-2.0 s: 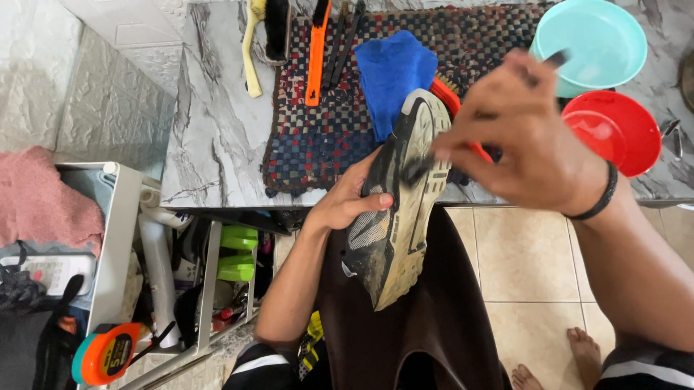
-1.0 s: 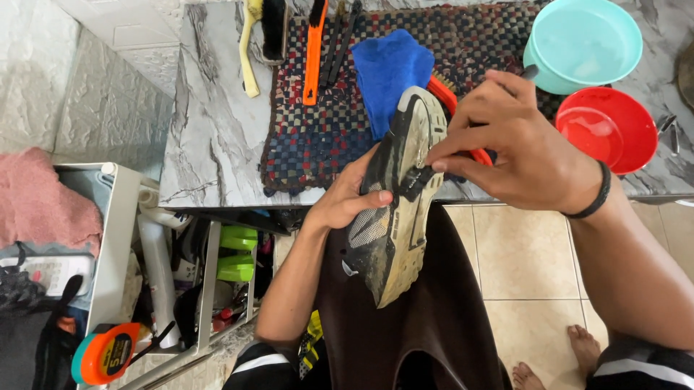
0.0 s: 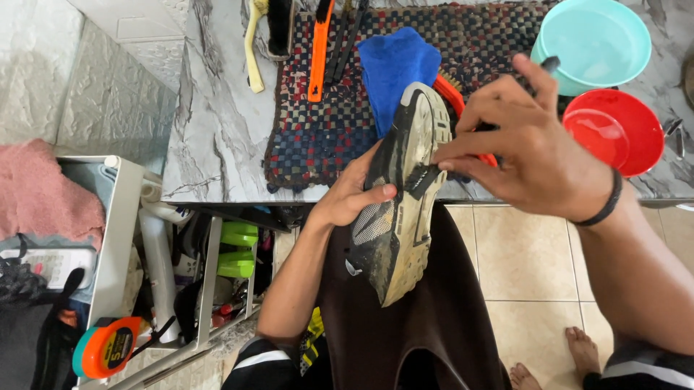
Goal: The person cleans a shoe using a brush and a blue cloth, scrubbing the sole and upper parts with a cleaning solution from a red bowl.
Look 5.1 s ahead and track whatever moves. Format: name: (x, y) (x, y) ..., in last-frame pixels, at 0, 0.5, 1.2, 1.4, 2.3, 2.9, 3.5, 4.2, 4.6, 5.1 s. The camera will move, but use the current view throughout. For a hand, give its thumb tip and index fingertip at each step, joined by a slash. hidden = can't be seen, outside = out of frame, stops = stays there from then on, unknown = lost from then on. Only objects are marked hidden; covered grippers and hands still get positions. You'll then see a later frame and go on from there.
small black scrubbing brush: (430, 172) (427, 169) (428, 169) (428, 168) (430, 172) (442, 144) (437, 149) (446, 134) (452, 146) (615, 58)
left hand: (396, 187)/(407, 138) (398, 186)/(408, 138) (398, 186)/(406, 138) (396, 185)/(406, 137) (393, 184)/(405, 135) (393, 184)/(403, 133) (393, 187)/(405, 136) (383, 185)/(401, 137) stops
right hand: (443, 151)/(448, 157) (433, 153)/(434, 161) (440, 151)/(439, 155) (439, 148)/(440, 151) (442, 150)/(443, 152) (446, 139)/(447, 143) (452, 121)/(447, 123) (461, 120)/(458, 118) (467, 133)/(466, 141) (640, 56)/(628, 49)

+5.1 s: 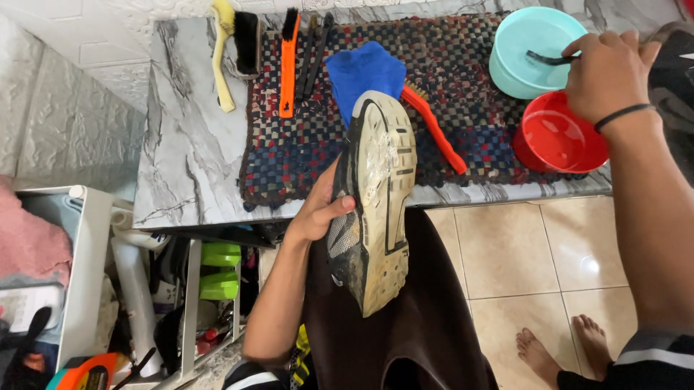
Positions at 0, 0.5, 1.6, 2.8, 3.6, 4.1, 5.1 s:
small black scrubbing brush: (563, 61) (587, 126) (440, 131) (436, 133) (428, 144) (435, 140) (435, 128)
left hand: (355, 196)/(365, 144) (359, 196)/(370, 145) (351, 198)/(365, 144) (361, 210)/(372, 152) (386, 240)/(368, 164) (383, 238)/(366, 164) (355, 217)/(368, 150)
right hand: (584, 57)/(573, 52) (607, 133)/(596, 125) (454, 122)/(453, 124) (449, 122)/(449, 122) (441, 145)/(437, 141) (444, 143)/(443, 143) (447, 121)/(446, 123)

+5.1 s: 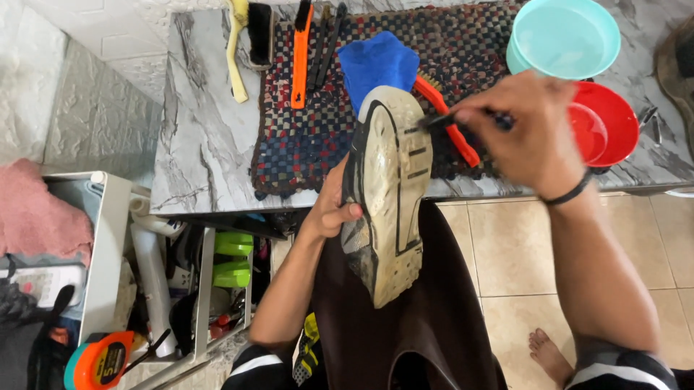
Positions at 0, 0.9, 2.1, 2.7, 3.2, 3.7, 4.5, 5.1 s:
small black scrubbing brush: (447, 119) (434, 121) (415, 155) (422, 153) (431, 131) (442, 127) (456, 118) (493, 97)
left hand: (363, 207)/(378, 142) (360, 199)/(374, 136) (363, 196)/(380, 140) (360, 194)/(376, 137) (359, 192)/(374, 139) (359, 194)/(374, 137) (356, 201)/(364, 139) (349, 199)/(357, 137)
right hand: (459, 112)/(458, 114) (445, 123)/(442, 118) (429, 138)/(426, 143) (430, 146)/(428, 146) (438, 133)/(439, 135) (450, 130)/(449, 126) (461, 121)/(458, 115) (509, 86)/(505, 90)

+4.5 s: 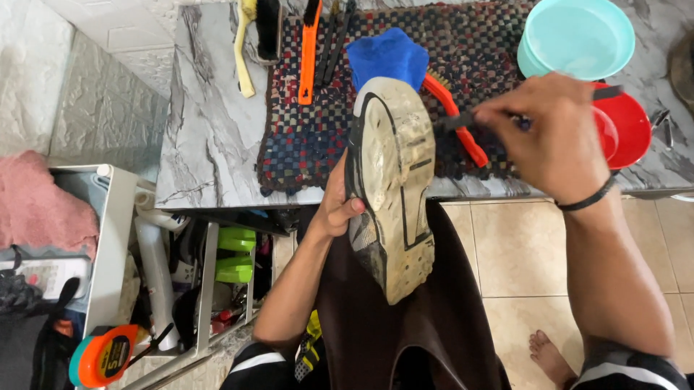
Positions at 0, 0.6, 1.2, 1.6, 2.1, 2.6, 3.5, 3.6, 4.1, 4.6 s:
small black scrubbing brush: (466, 119) (504, 98) (653, 49) (615, 138) (599, 141) (437, 150) (423, 151) (412, 158) (409, 165) (420, 171)
left hand: (364, 201)/(372, 139) (357, 199)/(365, 137) (365, 172)/(355, 123) (368, 175)/(366, 124) (367, 180)/(367, 131) (367, 172)/(377, 127) stops
right hand: (472, 122)/(469, 116) (520, 87)/(516, 91) (668, 59)/(654, 50) (633, 139)/(625, 130) (612, 155)/(596, 140) (452, 146)/(447, 144) (431, 134)/(430, 140) (425, 143)/(421, 147) (422, 147)/(420, 149) (430, 148)/(428, 151)

